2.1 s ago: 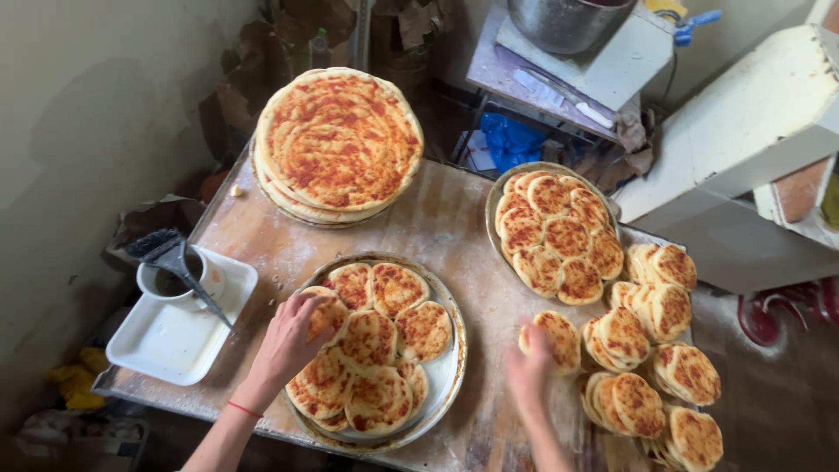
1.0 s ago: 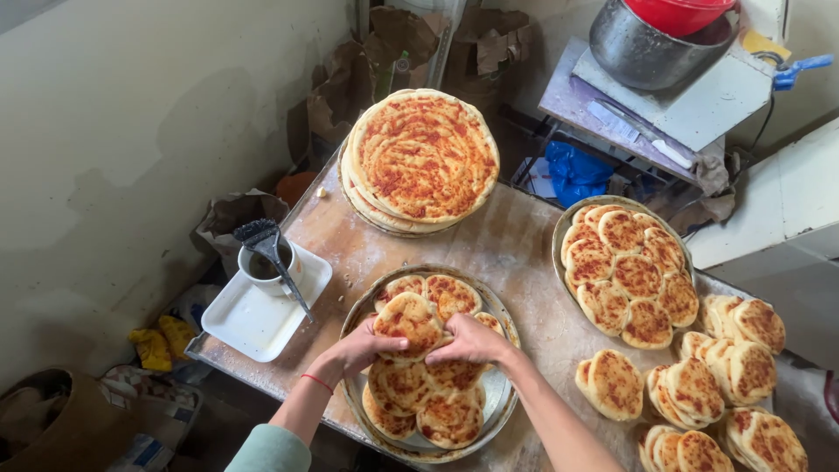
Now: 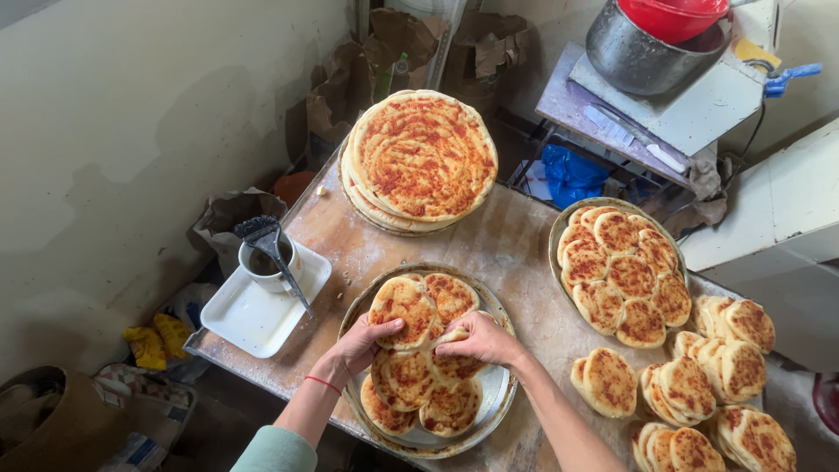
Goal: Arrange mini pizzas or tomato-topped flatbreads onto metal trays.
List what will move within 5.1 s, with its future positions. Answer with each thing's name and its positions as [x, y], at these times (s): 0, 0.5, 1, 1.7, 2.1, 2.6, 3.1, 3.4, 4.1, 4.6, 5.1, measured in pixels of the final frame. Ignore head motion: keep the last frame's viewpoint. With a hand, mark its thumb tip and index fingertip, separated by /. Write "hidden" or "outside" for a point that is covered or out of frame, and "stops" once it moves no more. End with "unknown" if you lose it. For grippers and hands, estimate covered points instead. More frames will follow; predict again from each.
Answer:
mini pizza: [404, 312] [438, 307] [434, 300] [415, 318] [417, 313] [423, 324] [419, 314] [418, 311] [425, 309] [410, 302] [402, 319]
mini pizza: [459, 354] [465, 371] [463, 369] [465, 362] [465, 369] [466, 378] [462, 372] [464, 369] [460, 387] [458, 407] [610, 387]
mini pizza: [450, 405] [417, 409] [410, 404] [409, 388] [409, 386] [410, 395] [410, 386] [411, 381] [412, 380] [400, 374] [395, 386]
left hand: [402, 322]/[412, 309] [414, 343]/[424, 328] [411, 324]/[424, 314] [418, 350]/[429, 334] [421, 345]/[427, 332] [428, 360]/[435, 340] [423, 350]/[428, 331] [420, 353]/[428, 334] [421, 361]/[433, 337] [413, 350]/[421, 326] [390, 351]/[402, 343]
right hand: [439, 353]/[441, 347] [452, 353]/[444, 346] [439, 357]/[446, 358] [449, 339]/[445, 337] [453, 344]/[446, 340] [449, 362]/[443, 351] [441, 355]/[440, 352] [447, 349]/[445, 348] [444, 376]/[445, 369] [442, 397]/[439, 387] [624, 370]/[624, 371]

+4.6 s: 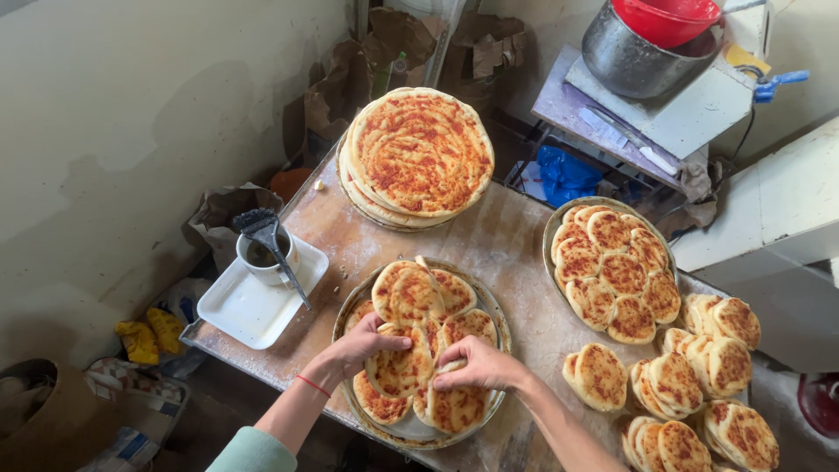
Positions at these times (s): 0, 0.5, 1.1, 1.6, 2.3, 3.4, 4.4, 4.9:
mini pizza: [408, 294] [402, 311] [457, 345] [437, 353] [430, 341] [404, 335] [440, 316] [449, 315]
mini pizza: [456, 400] [604, 380] [617, 372] [617, 372] [617, 372] hidden hidden hidden
mini pizza: [399, 366] [400, 377] [505, 336] [509, 361] [522, 372] [611, 364] [598, 360] [598, 360]
mini pizza: hidden hidden [412, 396] [426, 390] [428, 386] [407, 384] [466, 383] [469, 384]
left hand: [411, 342]/[418, 318] [388, 343]/[399, 335] [431, 370]/[445, 360] [439, 337]/[453, 338] [420, 318]/[442, 320] [389, 314]/[407, 309] [440, 338]/[448, 322] [461, 344]/[460, 324]
right hand: [439, 389]/[435, 378] [617, 364]/[616, 365] [493, 352]/[489, 304] [483, 359]/[475, 347] [517, 348]/[513, 344] [579, 385]/[614, 358] [463, 362]/[460, 350] [462, 364]/[462, 351]

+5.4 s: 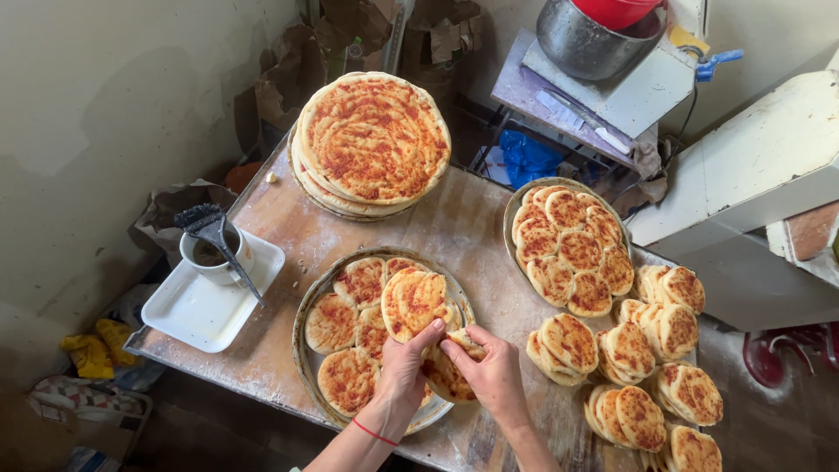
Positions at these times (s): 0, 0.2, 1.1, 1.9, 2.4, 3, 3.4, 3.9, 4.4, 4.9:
mini pizza: [416, 305] [412, 305] [423, 314] [480, 416] [497, 421] [497, 421] [497, 421] [497, 421] [497, 421] [509, 423]
mini pizza: [452, 370] [458, 372] [470, 390] [571, 353] [565, 337] [548, 353] hidden hidden hidden hidden
stack of mini pizzas: [562, 350] [562, 350] [562, 350] [562, 350] [560, 338] [554, 347] [576, 349] [572, 353] [568, 372] [561, 362]
left hand: [439, 324]/[431, 307] [438, 323]/[428, 305] [445, 337]/[437, 318] [480, 451]/[485, 423] [532, 390]/[509, 360] [510, 336]/[511, 343] [560, 397]/[543, 315] [551, 401]/[553, 324] [549, 375]/[542, 333] [501, 428]/[488, 397]
right hand: [445, 343]/[450, 339] [447, 344]/[449, 335] [464, 370]/[463, 365] [565, 337]/[577, 320] [544, 331]/[544, 305] [536, 335]/[540, 327] [578, 351]/[548, 336] [583, 357]/[553, 340] [575, 376]/[567, 374] [527, 437]/[531, 426]

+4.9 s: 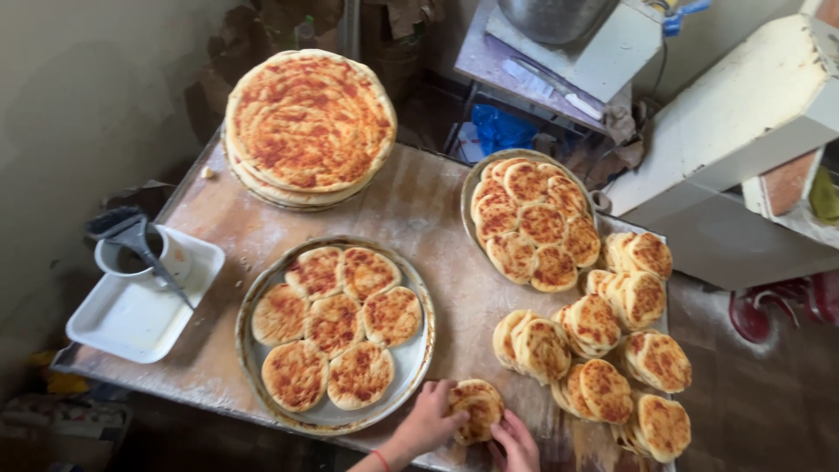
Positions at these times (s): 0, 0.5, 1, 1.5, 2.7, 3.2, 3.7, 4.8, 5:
mini pizza: [473, 409] [456, 391] stops
mini pizza: [392, 315] [392, 315] [375, 297] [357, 292] [368, 296] [367, 302] [366, 305] [374, 327] [377, 327]
cluster of joined mini pizzas: [325, 295] [325, 295] [325, 295] [308, 294] [304, 305] [304, 309] [303, 305] [308, 285] [306, 285]
left hand: [466, 415]/[453, 383] [373, 337]/[372, 320] [328, 331]/[315, 301] [347, 273]/[359, 227] [349, 271]/[353, 267] [347, 271]/[351, 266] [348, 287]/[350, 265] [347, 318]/[345, 310] [347, 317]/[346, 310]
right hand: [499, 420]/[505, 407] [417, 343]/[432, 313] [377, 294]/[401, 270] [364, 295]/[357, 271] [358, 301]/[370, 290] [365, 308]/[368, 298] [368, 313]/[374, 298] [376, 329]/[374, 317] [377, 327]/[383, 319]

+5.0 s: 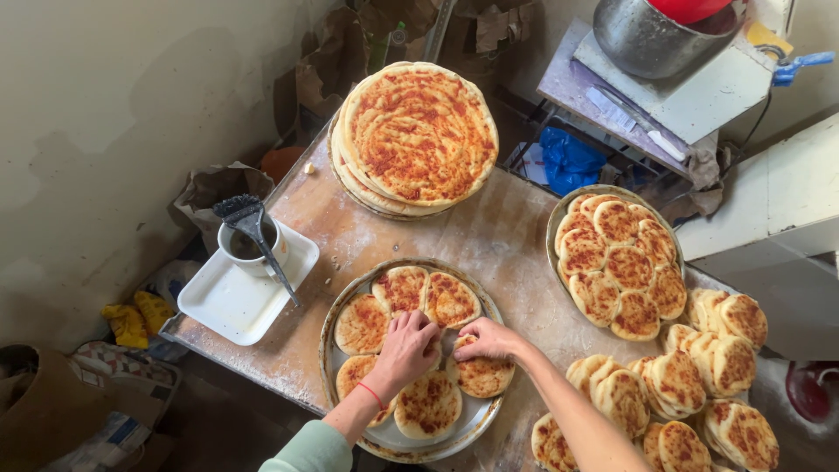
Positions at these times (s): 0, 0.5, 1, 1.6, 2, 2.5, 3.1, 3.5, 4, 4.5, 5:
mini pizza: [482, 368] [492, 366] [496, 362] [585, 465] outside stops
mini pizza: [427, 404] [427, 404] [427, 404] [427, 404] [427, 404] [440, 416] [484, 409] [498, 411] [499, 413] [507, 412] [516, 420]
mini pizza: [359, 383] [359, 383] [359, 383] [359, 383] [370, 391] [371, 391] [416, 416] [445, 436] stops
cluster of joined mini pizzas: [402, 311] [405, 305] [398, 305] [410, 318] [410, 318] [410, 318] [412, 325] [416, 349] stops
left hand: [434, 347]/[435, 339] [442, 378]/[442, 361] [446, 376]/[441, 360] [437, 389]/[433, 367] [400, 414]/[402, 397] [395, 412]/[398, 389] [465, 376]/[486, 340] [456, 393]/[458, 378] [457, 391]/[462, 376] [460, 412]/[471, 380] [459, 418]/[461, 399]
right hand: [457, 358]/[459, 349] [469, 349]/[473, 345] [467, 342]/[474, 337] [588, 445]/[588, 441] [549, 439]/[562, 422] [423, 390]/[437, 377] [459, 390]/[459, 374] [469, 398]/[473, 380] [475, 397]/[476, 381] [479, 396]/[479, 382] [499, 399]/[500, 393]

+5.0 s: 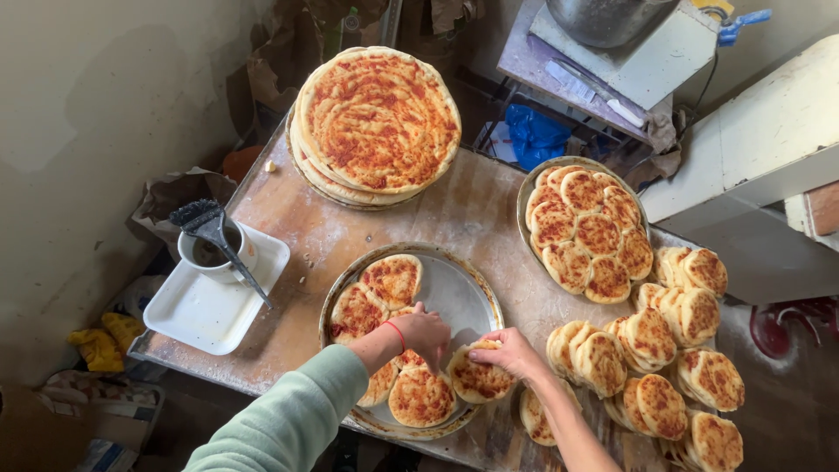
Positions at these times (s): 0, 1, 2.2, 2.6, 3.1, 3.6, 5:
mini pizza: [481, 372] [544, 398] [544, 415] [544, 415] [544, 415] [544, 415] hidden
mini pizza: [421, 396] [421, 396] [454, 374] [458, 375] [462, 381] [480, 380] [542, 415]
cluster of joined mini pizzas: [381, 325] [368, 310] [377, 341] [382, 348] [384, 351] [383, 351] [398, 351]
left hand: [434, 380]/[436, 363] [439, 366]/[433, 349] [429, 362]/[450, 329] [424, 365]/[431, 352] [426, 363]/[429, 348] [421, 357]/[427, 342] [409, 332]/[415, 326]
right hand: [471, 357]/[473, 352] [562, 392]/[570, 388] [443, 372]/[441, 341] [441, 368]/[442, 351] [449, 371]/[450, 355] [478, 363]/[476, 359] [435, 351]/[433, 339]

